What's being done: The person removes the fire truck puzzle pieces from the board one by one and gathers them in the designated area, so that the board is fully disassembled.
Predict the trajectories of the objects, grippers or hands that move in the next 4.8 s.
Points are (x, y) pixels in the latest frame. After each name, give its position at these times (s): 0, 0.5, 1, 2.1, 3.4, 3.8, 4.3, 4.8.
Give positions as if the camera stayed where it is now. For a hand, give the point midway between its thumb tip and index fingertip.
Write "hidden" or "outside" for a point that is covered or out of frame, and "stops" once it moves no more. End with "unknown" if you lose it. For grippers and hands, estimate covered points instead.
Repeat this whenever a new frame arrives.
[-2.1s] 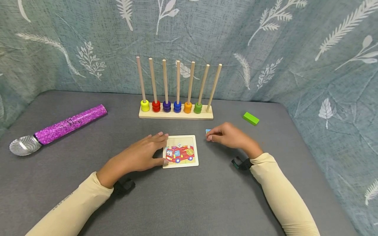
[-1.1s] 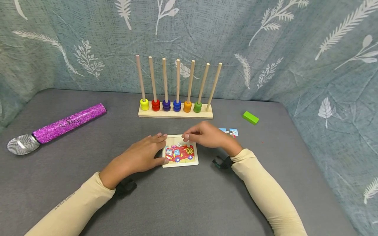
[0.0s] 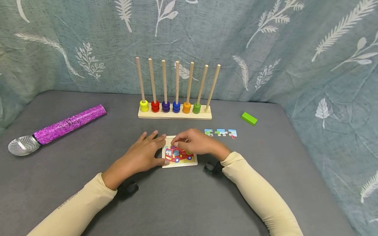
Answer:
puzzle piece with fire truck face: (168, 153) (168, 153) (169, 152) (173, 150) (201, 143) (205, 145) (209, 145) (210, 145)
left hand: (161, 151) (160, 151) (161, 151) (161, 150) (164, 154) (163, 159) (163, 161) (163, 162)
right hand: (167, 143) (164, 143) (163, 142) (167, 143) (192, 138) (195, 140) (199, 139) (201, 141)

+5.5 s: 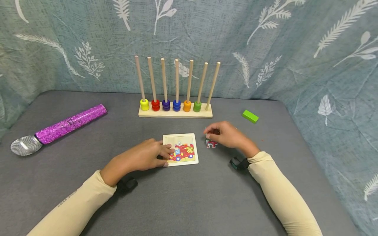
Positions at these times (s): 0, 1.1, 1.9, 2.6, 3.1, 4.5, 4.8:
puzzle piece with blue truck window: (179, 149) (179, 149) (179, 149) (179, 150) (178, 149) (184, 146) (192, 142)
right hand: (198, 135) (177, 143) (175, 141) (173, 144) (173, 142) (177, 140) (185, 136)

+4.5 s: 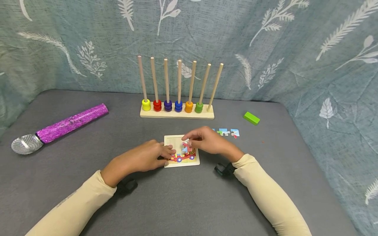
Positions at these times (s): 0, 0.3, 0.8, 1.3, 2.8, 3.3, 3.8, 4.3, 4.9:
puzzle piece with blue truck window: (186, 146) (195, 142) (211, 140) (217, 140) (224, 144) stops
right hand: (179, 141) (187, 136) (202, 135) (208, 136) (218, 136) (214, 133) (204, 139) (197, 141) (188, 141)

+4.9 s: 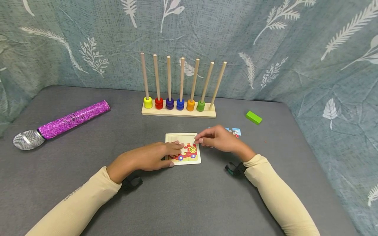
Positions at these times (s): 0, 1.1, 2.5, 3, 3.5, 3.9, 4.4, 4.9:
right hand: (190, 139) (187, 140) (183, 145) (184, 143) (183, 146) stops

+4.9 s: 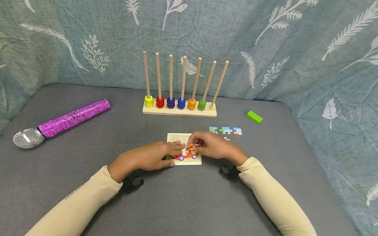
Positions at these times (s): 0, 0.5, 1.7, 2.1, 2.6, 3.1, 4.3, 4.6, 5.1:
puzzle piece with yellow hose reel: (193, 149) (193, 150) (194, 149) (198, 146) (208, 144) (220, 140) (239, 141) stops
right hand: (185, 146) (186, 147) (187, 144) (191, 142) (200, 141) (212, 137) (229, 138) stops

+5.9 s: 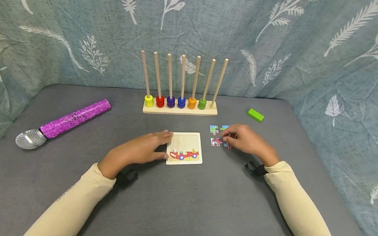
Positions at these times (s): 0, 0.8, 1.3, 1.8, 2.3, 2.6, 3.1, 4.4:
right hand: (214, 138) (192, 145) (180, 149) (174, 148) (172, 147) (172, 149) (172, 149) (167, 152)

